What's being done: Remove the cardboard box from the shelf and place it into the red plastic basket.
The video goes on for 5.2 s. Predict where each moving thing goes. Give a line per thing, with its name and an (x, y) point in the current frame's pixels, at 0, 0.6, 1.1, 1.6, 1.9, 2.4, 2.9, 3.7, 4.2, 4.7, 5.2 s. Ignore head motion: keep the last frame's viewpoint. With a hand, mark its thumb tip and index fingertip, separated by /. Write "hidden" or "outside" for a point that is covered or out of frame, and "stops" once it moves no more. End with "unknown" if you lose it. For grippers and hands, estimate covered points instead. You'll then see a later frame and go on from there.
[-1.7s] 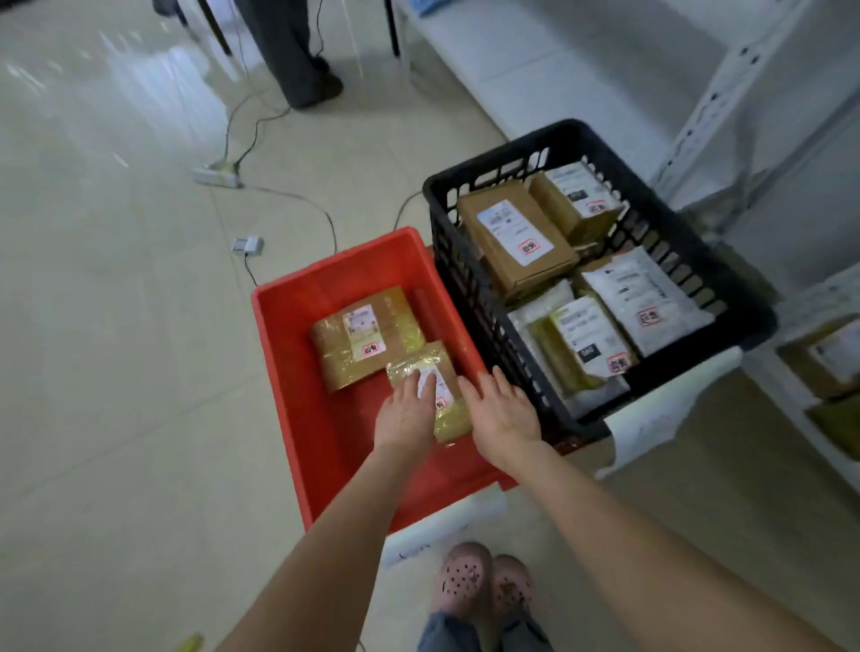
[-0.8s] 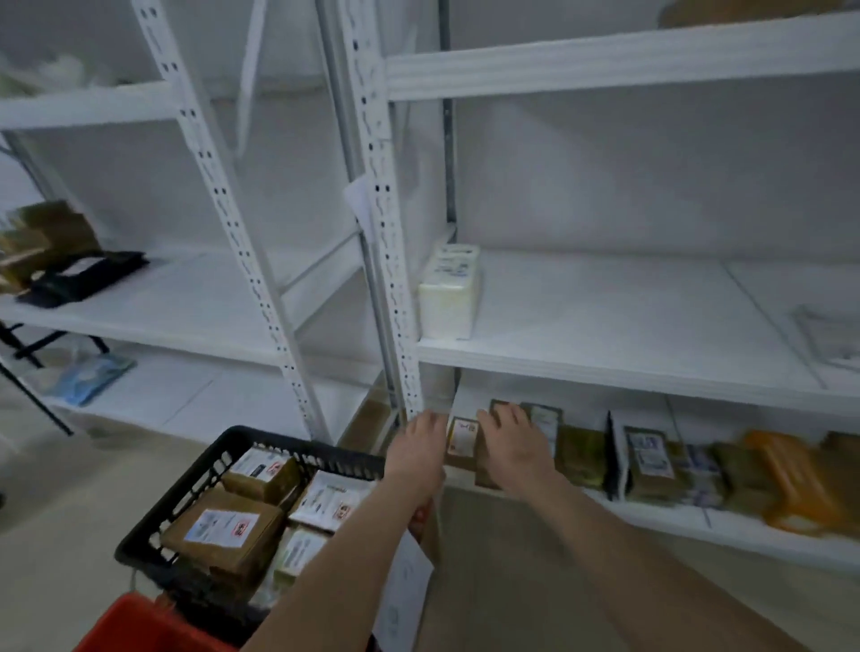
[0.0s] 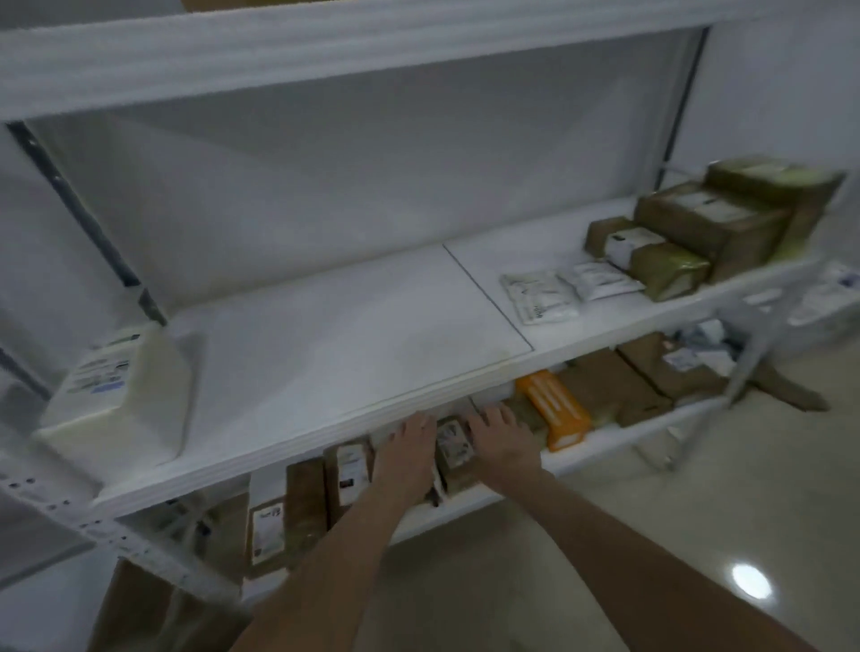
long brown cardboard box: (615, 384) (615, 384) (615, 384) (615, 384) (615, 384) (615, 384) (615, 384) (615, 384) (615, 384) (621, 385) (630, 399)
flat square cardboard box with label: (672, 367) (672, 367) (672, 367) (672, 367) (672, 367) (672, 367) (676, 369) (683, 365) (703, 370) (701, 364) (701, 364)
left hand: (421, 459)/(431, 405) (631, 436)/(644, 396) (765, 421)/(762, 385) (735, 407)/(723, 382) (706, 405)/(693, 385) (685, 403)/(672, 388) (684, 382)/(666, 384) (682, 385)/(669, 382) (675, 398)/(663, 383) (642, 418)/(624, 418) (649, 409)/(636, 419)
right hand: (467, 448)/(468, 410) (688, 436)/(694, 397) (791, 418)/(788, 390) (756, 400)/(750, 381) (728, 402)/(717, 384) (711, 405)/(696, 392) (706, 384)/(702, 368) (716, 401)/(707, 389) (705, 405)/(684, 388) (677, 398)/(663, 387) (671, 404)/(670, 399)

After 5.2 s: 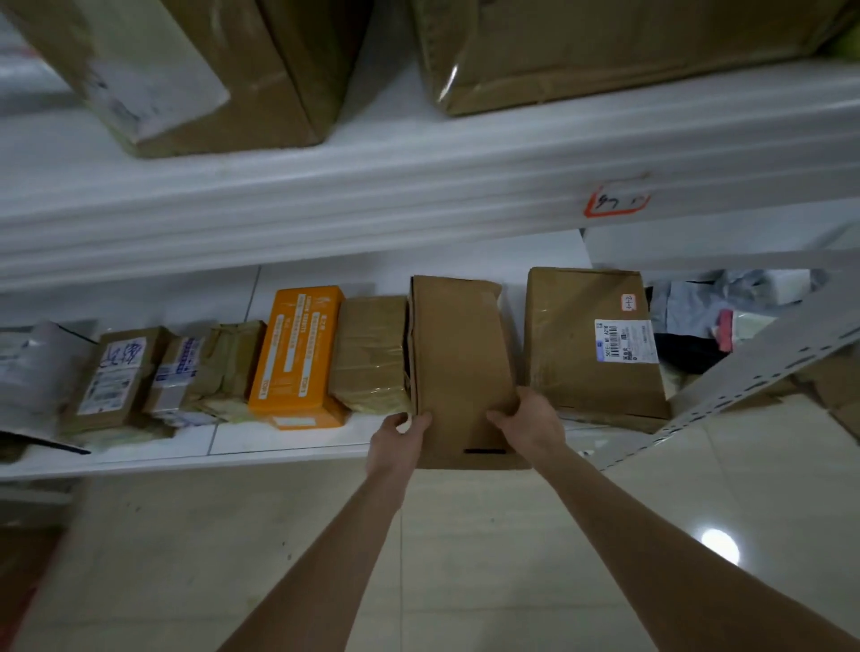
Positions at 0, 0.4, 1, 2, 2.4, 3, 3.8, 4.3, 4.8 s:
long brown cardboard box: (462, 370) (470, 382) (469, 397) (475, 430) (500, 391) (490, 450) (471, 463) (452, 459) (321, 496)
left hand: (428, 411)/(413, 416) (424, 460)/(415, 422) (447, 415)/(414, 385) (418, 436)/(422, 427) (374, 414)/(377, 451) (398, 466)/(374, 414) (399, 503)/(374, 436) (404, 517)/(362, 441) (267, 574)/(229, 483)
right hand: (486, 411)/(509, 395) (508, 430)/(526, 416) (493, 419)/(501, 417) (521, 443)/(541, 435) (519, 434)/(519, 438) (537, 435)/(571, 359) (545, 428)/(533, 424) (486, 467)/(513, 421) (396, 499)/(422, 438)

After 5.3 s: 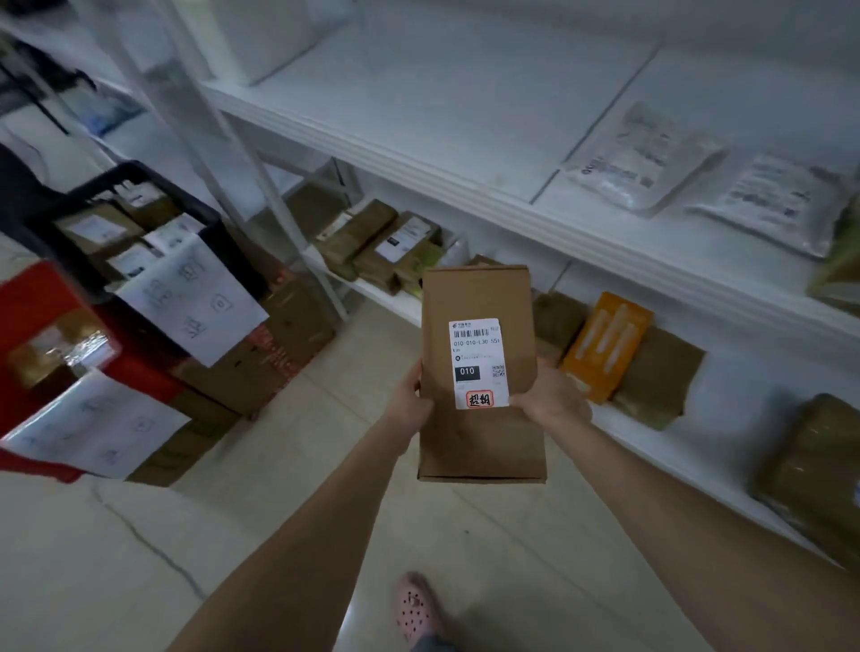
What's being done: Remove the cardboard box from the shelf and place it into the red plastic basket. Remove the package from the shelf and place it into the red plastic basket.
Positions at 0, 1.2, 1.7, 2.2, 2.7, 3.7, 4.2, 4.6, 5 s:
long brown cardboard box: (481, 374) outside outside (24, 378) (15, 392) (15, 392) (15, 392) (15, 392) hidden
left hand: (431, 399)/(431, 353) outside outside (18, 395)/outside (20, 393)/(3, 377) (21, 378)/(16, 350) outside/(7, 292) (101, 315)/(124, 278) (266, 364)/(305, 318)
right hand: (495, 395)/(523, 365) (50, 300)/(61, 284) (16, 352)/(32, 335) (50, 387)/(70, 375) (62, 379)/(64, 362) (60, 354)/(48, 335) (29, 317)/(34, 290) (125, 307)/(143, 280) (289, 378)/(323, 345)

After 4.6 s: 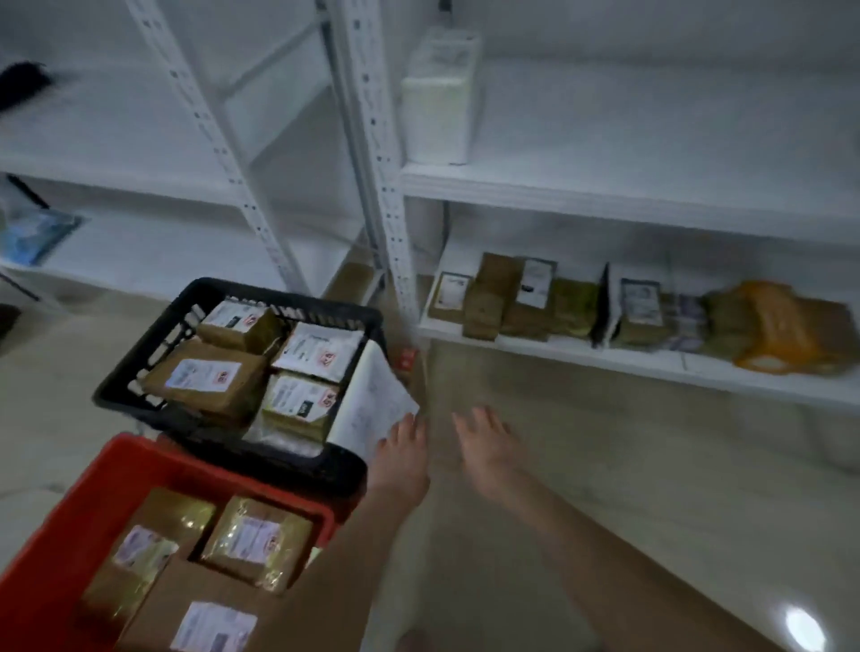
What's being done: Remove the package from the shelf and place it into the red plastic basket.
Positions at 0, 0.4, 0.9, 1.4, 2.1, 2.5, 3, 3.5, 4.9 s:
small taped brown box: (830, 332) (830, 332) (830, 332) (830, 332) (830, 332) (839, 345) outside outside outside
left hand: (424, 462)/(421, 408) (750, 444)/(760, 382) outside outside outside outside/(850, 334) outside outside outside
right hand: (466, 442)/(454, 403) (794, 449)/(788, 403) outside outside outside outside outside outside outside

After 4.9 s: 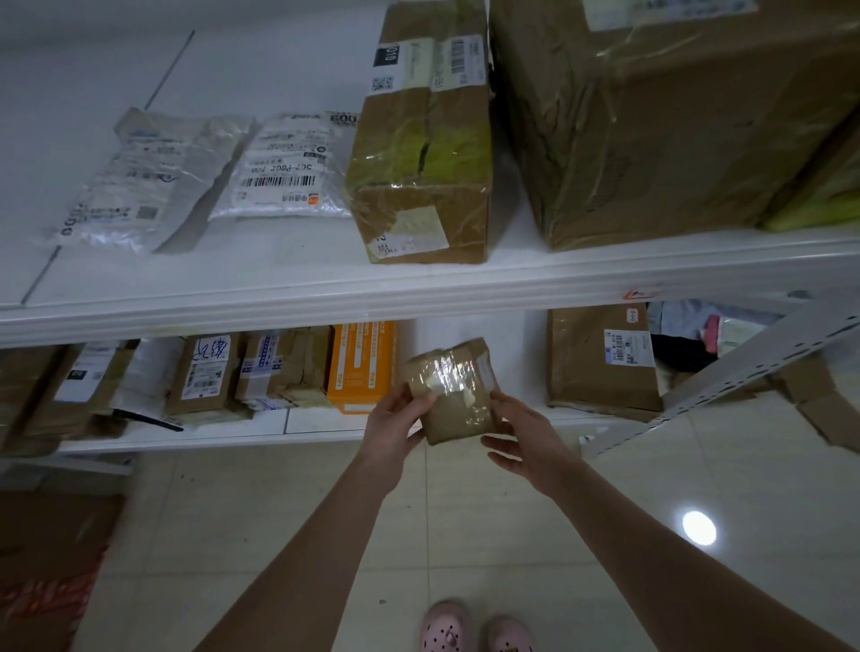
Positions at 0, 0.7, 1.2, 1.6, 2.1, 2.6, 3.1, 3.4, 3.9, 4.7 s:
small taped brown box: (454, 391) (463, 427) (452, 416) (389, 422) (24, 562) outside outside outside outside outside
left hand: (439, 399)/(427, 375) (435, 411)/(409, 392) (426, 420)/(416, 400) (370, 445)/(353, 406) outside outside outside outside outside outside
right hand: (491, 404)/(483, 397) (474, 398)/(485, 404) (487, 444)/(480, 391) (422, 452)/(418, 385) (64, 573)/(79, 505) outside outside outside outside outside

